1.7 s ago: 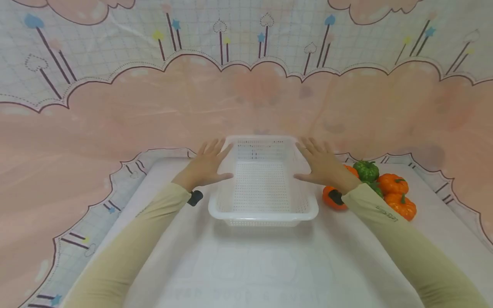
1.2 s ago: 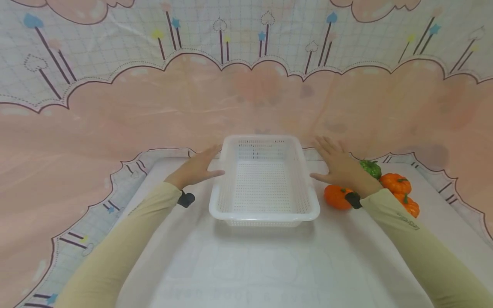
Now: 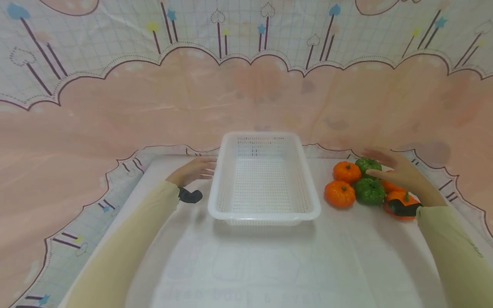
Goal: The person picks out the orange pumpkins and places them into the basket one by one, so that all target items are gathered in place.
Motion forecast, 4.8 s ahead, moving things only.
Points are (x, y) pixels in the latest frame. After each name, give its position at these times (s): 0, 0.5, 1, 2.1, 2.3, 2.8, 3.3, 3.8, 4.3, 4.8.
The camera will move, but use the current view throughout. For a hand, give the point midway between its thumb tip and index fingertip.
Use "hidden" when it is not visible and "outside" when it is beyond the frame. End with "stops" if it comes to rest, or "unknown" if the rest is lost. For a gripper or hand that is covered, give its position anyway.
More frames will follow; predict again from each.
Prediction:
right hand: (358, 161) (387, 176) (398, 185) (399, 194) (399, 196) (402, 199) (401, 203) (403, 203) stops

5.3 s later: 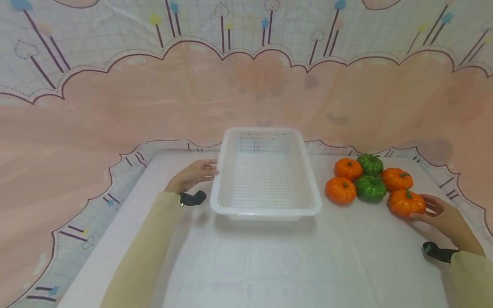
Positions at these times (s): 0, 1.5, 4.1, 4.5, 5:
orange pumpkin: (406, 204) (389, 157) (280, 144) (266, 152) (257, 155)
right hand: (410, 203) (393, 158) (279, 143) (267, 150) (258, 153)

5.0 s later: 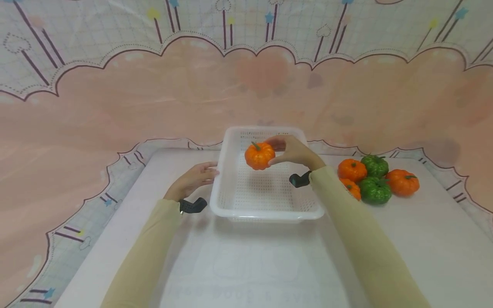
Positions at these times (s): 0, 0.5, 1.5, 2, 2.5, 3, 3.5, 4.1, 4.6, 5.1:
orange pumpkin: (260, 156) (253, 149) (248, 147) (247, 156) (248, 162) (248, 164) stops
right hand: (260, 154) (252, 148) (248, 146) (248, 155) (248, 159) stops

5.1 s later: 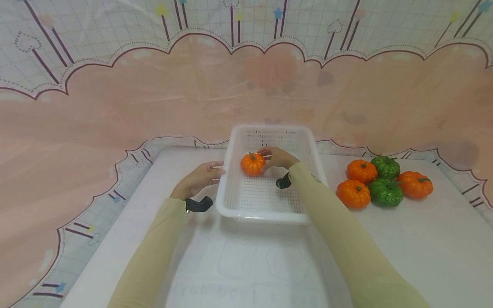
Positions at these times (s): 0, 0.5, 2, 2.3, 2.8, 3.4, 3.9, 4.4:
right hand: (254, 161) (254, 153) (251, 132) (256, 128) (267, 127) (276, 132) (290, 133) (309, 136)

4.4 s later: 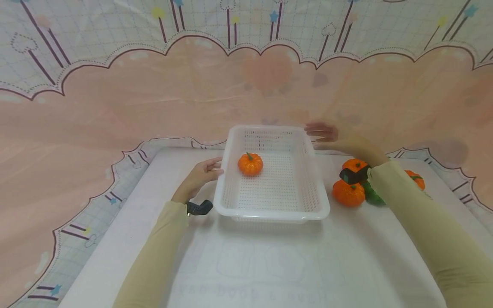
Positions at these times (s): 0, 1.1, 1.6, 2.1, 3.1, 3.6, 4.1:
right hand: (305, 136) (339, 144) (348, 152) (354, 167) (359, 182) (356, 186) (354, 187)

